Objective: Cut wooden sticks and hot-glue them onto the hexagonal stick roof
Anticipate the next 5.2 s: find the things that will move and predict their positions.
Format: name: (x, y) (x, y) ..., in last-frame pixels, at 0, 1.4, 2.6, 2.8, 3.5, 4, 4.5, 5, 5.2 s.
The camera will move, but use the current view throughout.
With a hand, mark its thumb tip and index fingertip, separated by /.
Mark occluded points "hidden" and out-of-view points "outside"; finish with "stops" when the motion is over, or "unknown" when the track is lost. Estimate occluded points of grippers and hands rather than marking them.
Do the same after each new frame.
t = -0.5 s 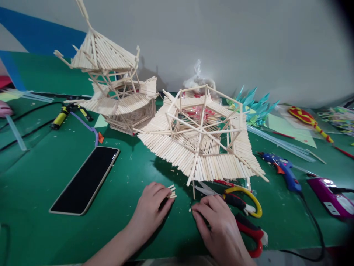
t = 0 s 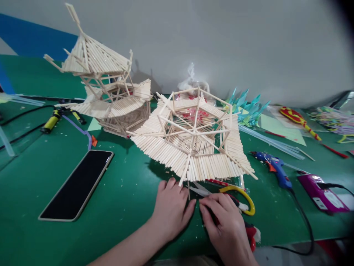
short wooden stick: hidden (163, 187) (162, 188) (162, 188) (156, 193) (172, 197) (179, 196) (182, 204) (183, 201)
short wooden stick: (166, 191) (166, 191) hidden hidden (160, 192) (176, 197) (182, 196) (185, 205) (184, 202)
left hand: (191, 198)/(185, 201) (159, 191)/(161, 191) (159, 187)/(158, 193) (160, 187)/(158, 194) (156, 199)/(161, 206) (172, 202)/(176, 218) (181, 200)/(184, 222) (185, 203)/(189, 227) (186, 202)/(189, 224)
right hand: (204, 205)/(200, 204) (175, 187)/(171, 185) (170, 185)/(164, 180) (168, 185)/(164, 181) (160, 197)/(158, 188) (174, 202)/(169, 205) (182, 200)/(173, 211) (184, 197)/(179, 206) (186, 195)/(183, 203)

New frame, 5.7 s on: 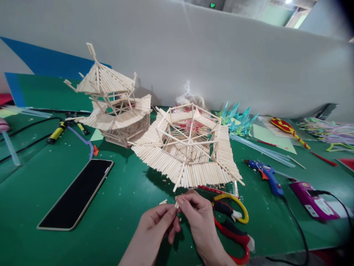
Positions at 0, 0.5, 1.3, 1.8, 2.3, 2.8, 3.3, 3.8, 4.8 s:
red and yellow handled scissors: (221, 214) (221, 214) (221, 214) (221, 214) (218, 214) (250, 240) (227, 240) (211, 236) (209, 237)
short wooden stick: (176, 205) (175, 204) (144, 197) (167, 205) (158, 203) (167, 206) (177, 210) (175, 212) (176, 222)
left hand: (180, 205)/(180, 226) (179, 206)/(179, 223) (148, 204)/(149, 204) (169, 211)/(172, 210) (159, 212)/(160, 205) unknown
right hand: (178, 198)/(178, 209) (177, 197)/(175, 209) (185, 207)/(182, 201) (238, 217)/(230, 206) (233, 232)/(223, 205) (242, 239)/(242, 222) (228, 252)/(227, 225) (216, 250)/(212, 222) (211, 250)/(209, 216)

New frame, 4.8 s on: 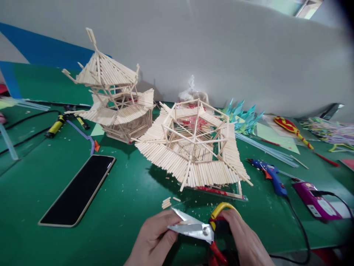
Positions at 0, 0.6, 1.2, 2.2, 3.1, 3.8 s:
short wooden stick: (183, 222) (185, 224) (186, 225) (189, 215) stops
left hand: (179, 225)/(193, 230) (173, 229)/(183, 237) (175, 230)/(186, 237) (185, 221)/(189, 235) (186, 227)/(192, 237) (189, 224)/(193, 235)
right hand: (216, 248)/(213, 215) (213, 253)/(209, 218) (215, 254)/(212, 235) (217, 249)/(206, 229) (217, 249)/(207, 232) (217, 246)/(208, 233)

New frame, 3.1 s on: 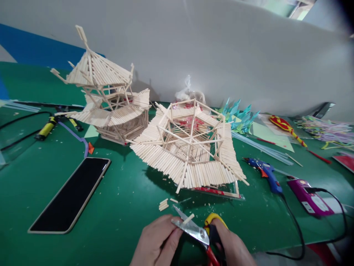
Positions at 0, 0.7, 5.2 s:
red and yellow handled scissors: (209, 240) (209, 239) (245, 214)
right hand: (215, 249)/(204, 233) (214, 246)/(205, 234) (196, 220)/(187, 224)

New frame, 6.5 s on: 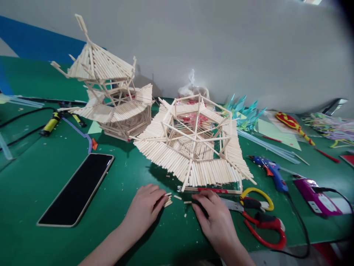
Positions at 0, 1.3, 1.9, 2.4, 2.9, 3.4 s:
short wooden stick: (168, 194) (153, 176) stops
short wooden stick: (188, 202) (169, 210) (169, 209) stops
left hand: (167, 196)/(166, 202) (150, 179)/(151, 177) (162, 206)/(165, 205) (165, 208)/(167, 201) (167, 208)/(169, 197) (167, 207)/(168, 203)
right hand: (197, 205)/(192, 198) (173, 209)/(172, 211) (178, 206)/(173, 206) (175, 207)/(174, 211) (175, 207)/(170, 202) (175, 208)/(171, 207)

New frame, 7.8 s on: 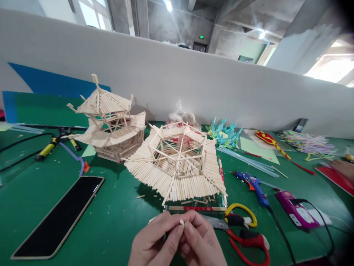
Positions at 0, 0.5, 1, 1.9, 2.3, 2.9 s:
red and yellow handled scissors: (233, 230) (233, 230) (234, 230) (220, 249) (199, 248) (196, 243)
short wooden stick: (182, 223) (181, 225) (177, 232) (171, 228) (161, 225) (165, 234)
right hand: (187, 225)/(182, 229) (189, 228)/(183, 230) (249, 238)/(235, 213) (239, 264)/(219, 230) outside/(199, 237) outside/(197, 236)

